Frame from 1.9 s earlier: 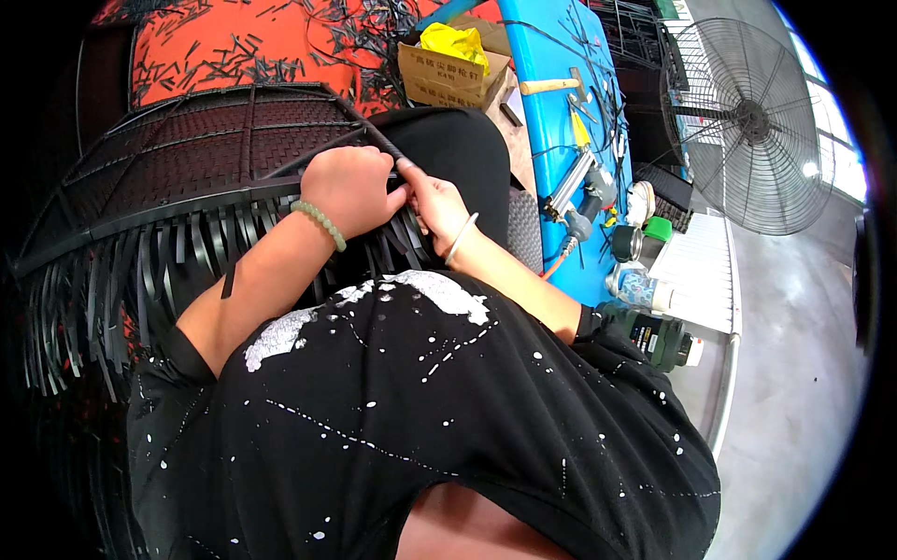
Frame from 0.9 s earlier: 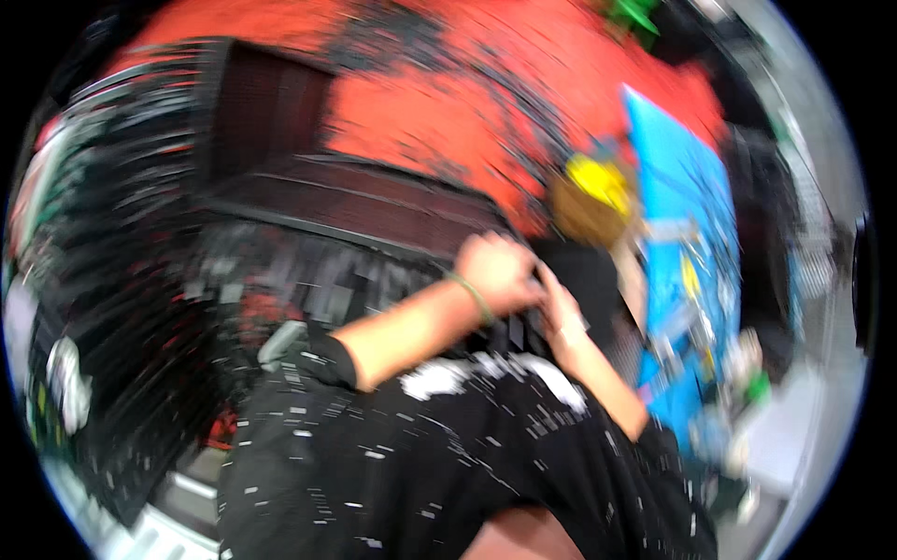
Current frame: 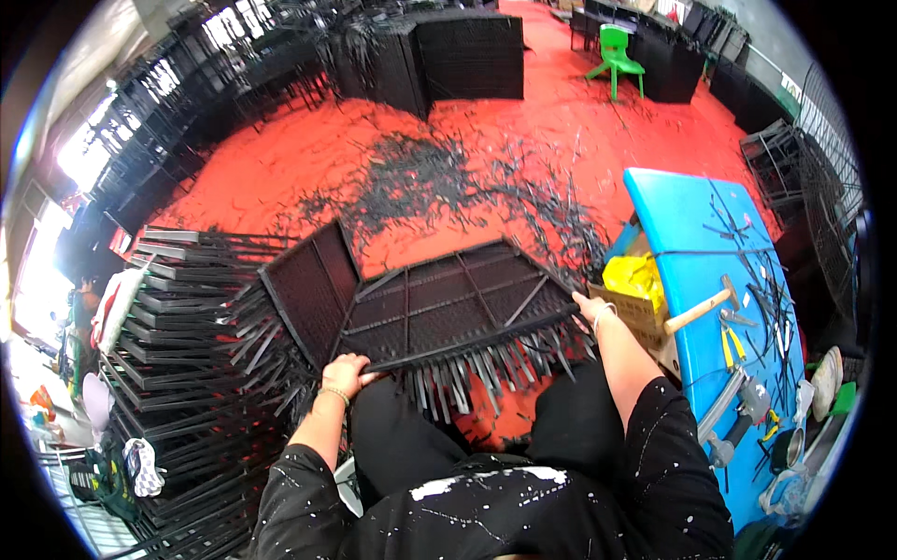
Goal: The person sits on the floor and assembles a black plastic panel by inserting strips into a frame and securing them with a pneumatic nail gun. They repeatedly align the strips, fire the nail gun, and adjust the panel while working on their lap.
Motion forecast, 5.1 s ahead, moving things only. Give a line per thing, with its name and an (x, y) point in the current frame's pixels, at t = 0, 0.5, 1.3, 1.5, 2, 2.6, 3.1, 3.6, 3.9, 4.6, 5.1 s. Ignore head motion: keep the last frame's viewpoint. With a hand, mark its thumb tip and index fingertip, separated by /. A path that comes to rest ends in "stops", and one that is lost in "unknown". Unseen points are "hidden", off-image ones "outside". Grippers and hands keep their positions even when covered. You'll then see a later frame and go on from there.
black woven wicker panel: (413, 311) (429, 311) (456, 301) (456, 301) (456, 301) (445, 315) (449, 343) (432, 339) (434, 339) (447, 348) (448, 350)
grey pneumatic nail gun: (739, 409) (739, 409) (739, 409) (730, 392) (723, 395) (650, 265) (567, 307) (549, 299) (538, 314) (551, 326) (547, 330)
left hand: (376, 375)/(366, 365) (384, 386)/(374, 369) (349, 392)/(349, 389) (345, 363)/(344, 359) (387, 323)/(384, 318) (469, 368)/(465, 359) (469, 383)/(464, 378) (451, 347)/(454, 344) (452, 348)/(456, 342) (490, 362)/(499, 351) (494, 365)/(500, 352)
right hand: (569, 291)/(572, 310) (614, 350)/(609, 358) (744, 403)/(737, 425) (743, 402)/(738, 428) (743, 387)/(732, 393) (676, 285)/(684, 273) (579, 331)/(580, 331) (562, 311)/(566, 312) (549, 325)/(552, 326) (561, 339)/(565, 341) (558, 343)/(563, 345)

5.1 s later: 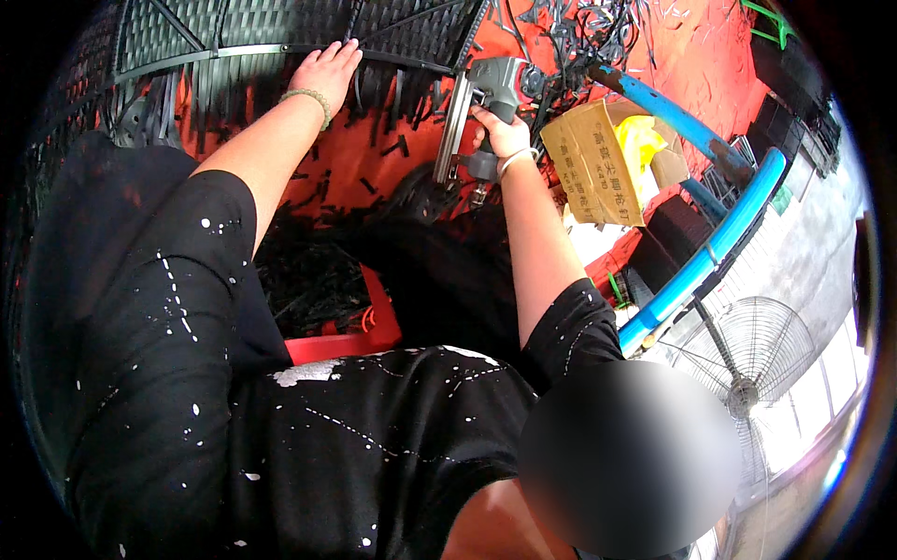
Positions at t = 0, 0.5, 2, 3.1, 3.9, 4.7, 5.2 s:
left hand: (331, 76)/(354, 49) (336, 76)/(359, 51) (340, 71)/(362, 45) (351, 67)/(363, 47) (338, 78)/(362, 46) (341, 72)/(360, 46) (343, 65)/(360, 46)
right hand: (473, 107)/(478, 113) (473, 106)/(479, 111) (456, 102)/(463, 107) (480, 101)/(483, 100) (465, 107)/(470, 111) (459, 106)/(469, 104) (455, 101)/(462, 102)

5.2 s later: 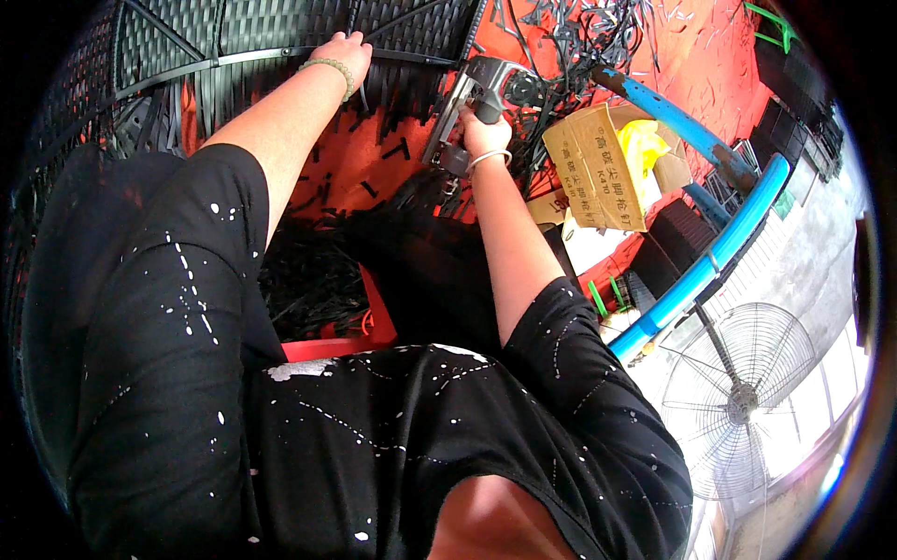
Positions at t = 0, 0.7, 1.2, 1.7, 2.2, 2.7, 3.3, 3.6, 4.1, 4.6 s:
black woven wicker panel: (249, 24) (249, 24) (249, 24) (253, 12) outside hidden outside outside (315, 19) (394, 105)
grey pneumatic nail gun: (474, 98) (475, 93) (487, 93) (566, 91) (712, 233) (643, 310) (597, 293) (584, 298) (593, 301) (616, 341)
left hand: (344, 65)/(361, 47) (351, 60)/(361, 44) (328, 60)/(360, 37) (245, 55)/(249, 43) (209, 89)/(217, 68) unknown
right hand: (457, 103)/(464, 104) (460, 96)/(465, 101) (470, 95)/(476, 100) (557, 85)/(561, 91) (702, 224)/(696, 216) (644, 313)/(636, 306) (608, 298)/(594, 293) (595, 301)/(582, 297) (598, 322)/(577, 328) (570, 277)/(629, 240)

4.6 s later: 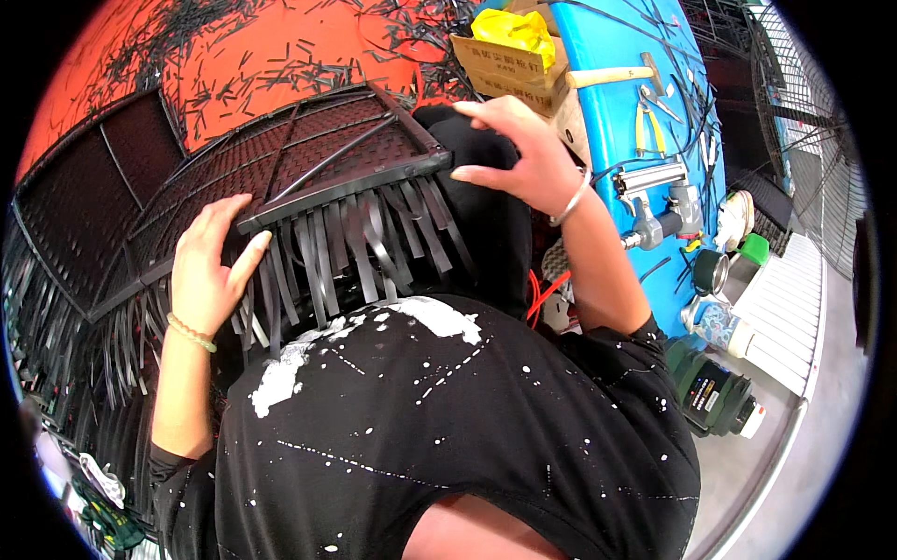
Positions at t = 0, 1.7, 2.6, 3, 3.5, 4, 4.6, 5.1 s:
black woven wicker panel: (224, 182) (281, 155) (284, 168) (300, 156) (304, 163) stops
left hand: (261, 238)/(244, 200) (416, 214)/(424, 167) (415, 221)/(410, 187) (419, 214)/(427, 169) (416, 205)/(421, 164) (405, 212)/(422, 173) (396, 212)/(407, 177) (398, 213)/(409, 174)
right hand: (463, 173)/(458, 107) (441, 208)/(436, 169) (433, 217)/(440, 182) (431, 212)/(436, 151) (413, 198)/(413, 151) (408, 194)/(399, 162) (407, 191)/(401, 154) (405, 198)/(399, 146)

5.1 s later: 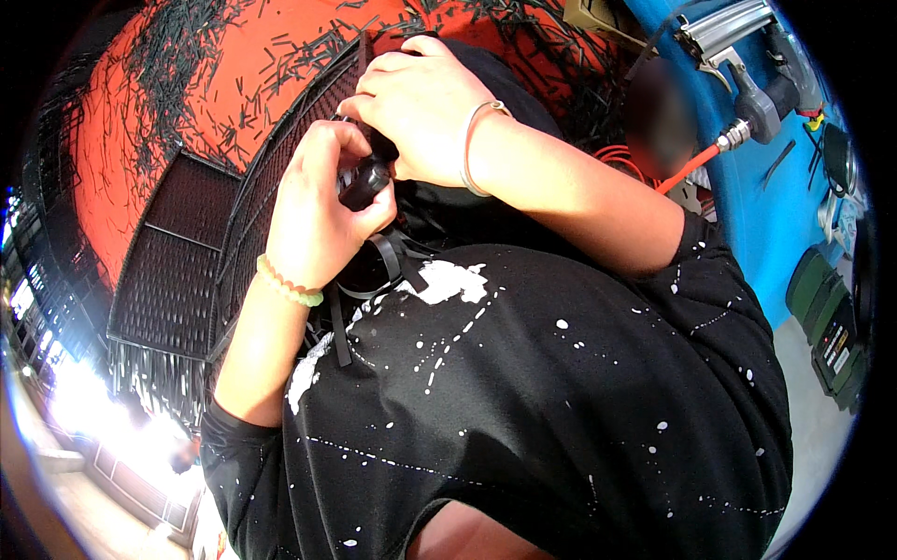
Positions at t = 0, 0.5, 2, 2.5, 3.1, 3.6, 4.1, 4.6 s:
black woven wicker panel: (249, 207) (241, 207) (234, 206) (240, 232) (269, 229) (286, 227) (286, 228) (265, 214)
left hand: (378, 182)/(358, 144) (373, 180)/(356, 147) (370, 200)/(346, 165) (371, 204)/(349, 181) (385, 210)/(359, 187) (396, 206)/(372, 195) (396, 206)/(372, 195) (383, 209)/(364, 189)
right hand: (396, 153)/(357, 107) (387, 147)/(366, 112) (395, 155)/(364, 114) (406, 130)/(399, 123) (436, 160)/(380, 148) (440, 163)/(394, 133) (435, 142)/(416, 127) (423, 133)/(419, 124)

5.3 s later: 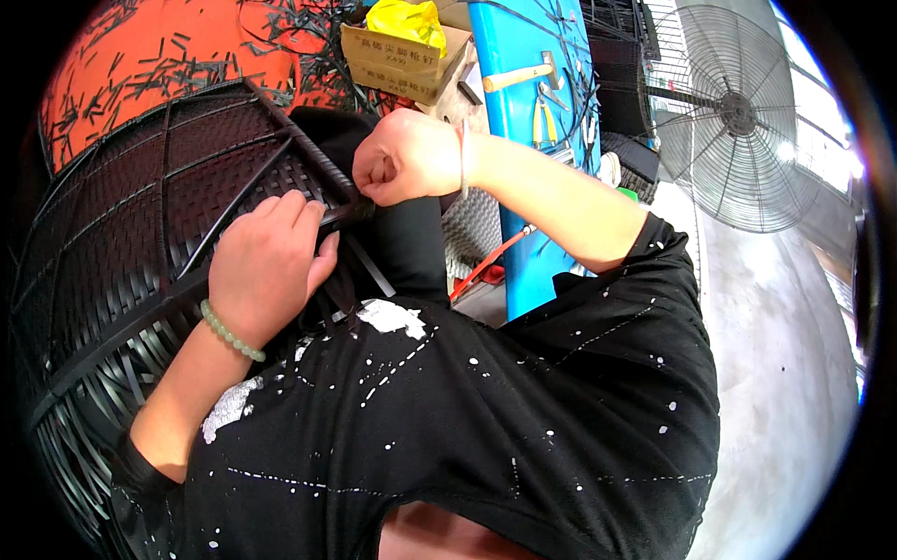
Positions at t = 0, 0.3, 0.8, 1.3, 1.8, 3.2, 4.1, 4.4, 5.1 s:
black woven wicker panel: (147, 210) (155, 207) (164, 192) (130, 221) (117, 244) (99, 318) (87, 280) (88, 279) (95, 296)
left hand: (325, 241)/(316, 217) (326, 239)/(317, 215) (327, 238)/(317, 212) (328, 241)/(317, 213) (325, 236)/(313, 213) (288, 253)/(233, 239) (310, 213)/(282, 210) (311, 205)/(280, 209) (338, 234)/(287, 218)
right hand: (376, 196)/(373, 189) (404, 161)/(391, 157) (476, 187)/(468, 173) (378, 224)/(363, 191) (382, 225)/(393, 201) (360, 260)/(349, 242) (395, 178)/(367, 219) (383, 217)/(392, 269) (386, 146)/(340, 168)

